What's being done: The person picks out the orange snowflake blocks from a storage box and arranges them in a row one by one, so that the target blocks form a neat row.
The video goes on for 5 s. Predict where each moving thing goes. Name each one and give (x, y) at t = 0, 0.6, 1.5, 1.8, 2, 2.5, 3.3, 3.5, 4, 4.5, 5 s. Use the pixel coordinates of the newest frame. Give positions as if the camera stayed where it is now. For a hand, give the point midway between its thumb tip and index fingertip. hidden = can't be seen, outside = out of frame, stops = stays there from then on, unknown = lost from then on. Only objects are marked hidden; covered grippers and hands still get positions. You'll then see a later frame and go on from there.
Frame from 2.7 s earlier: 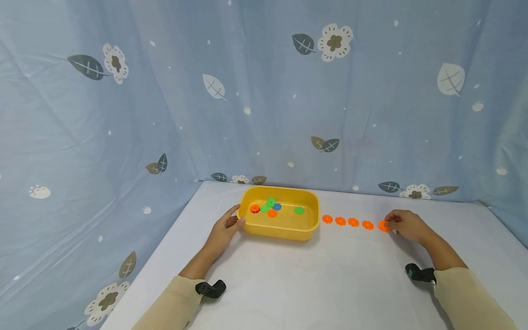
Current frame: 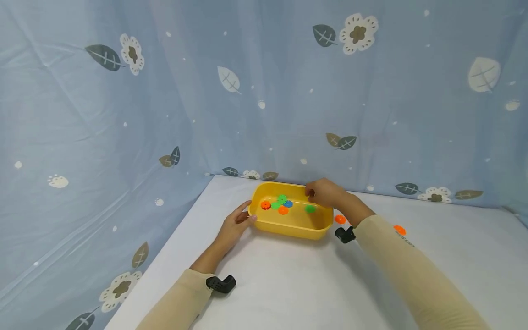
orange snowflake block: (283, 211) (283, 211) (283, 211) (283, 211) (283, 211) (283, 211) (293, 212) (296, 209) (308, 203) (329, 202) (356, 211)
orange snowflake block: (266, 204) (266, 204) (267, 203) (267, 203) (274, 208) (282, 211) stops
right hand: (307, 201) (289, 230) (261, 215) (266, 213) (278, 213) (297, 216) (292, 217) (294, 215) (307, 204) (329, 203) (358, 211)

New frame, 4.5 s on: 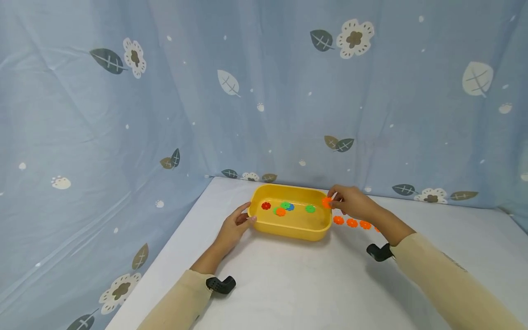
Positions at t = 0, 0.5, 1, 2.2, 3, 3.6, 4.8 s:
orange snowflake block: (328, 202) (354, 211) (377, 219) (412, 232) (413, 232) (412, 233) hidden
right hand: (328, 204) (356, 212) (380, 220) (417, 233) (418, 235) (418, 235) (345, 203)

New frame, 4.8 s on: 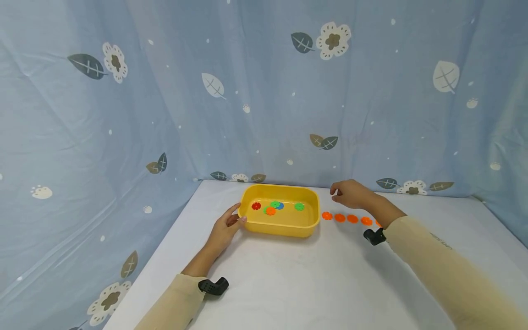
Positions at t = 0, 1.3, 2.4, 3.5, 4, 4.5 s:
orange snowflake block: (271, 211) (271, 210) (278, 208) (325, 197) (350, 207) (376, 215)
right hand: (332, 199) (270, 214) (276, 211) (323, 198) (349, 208) (378, 216)

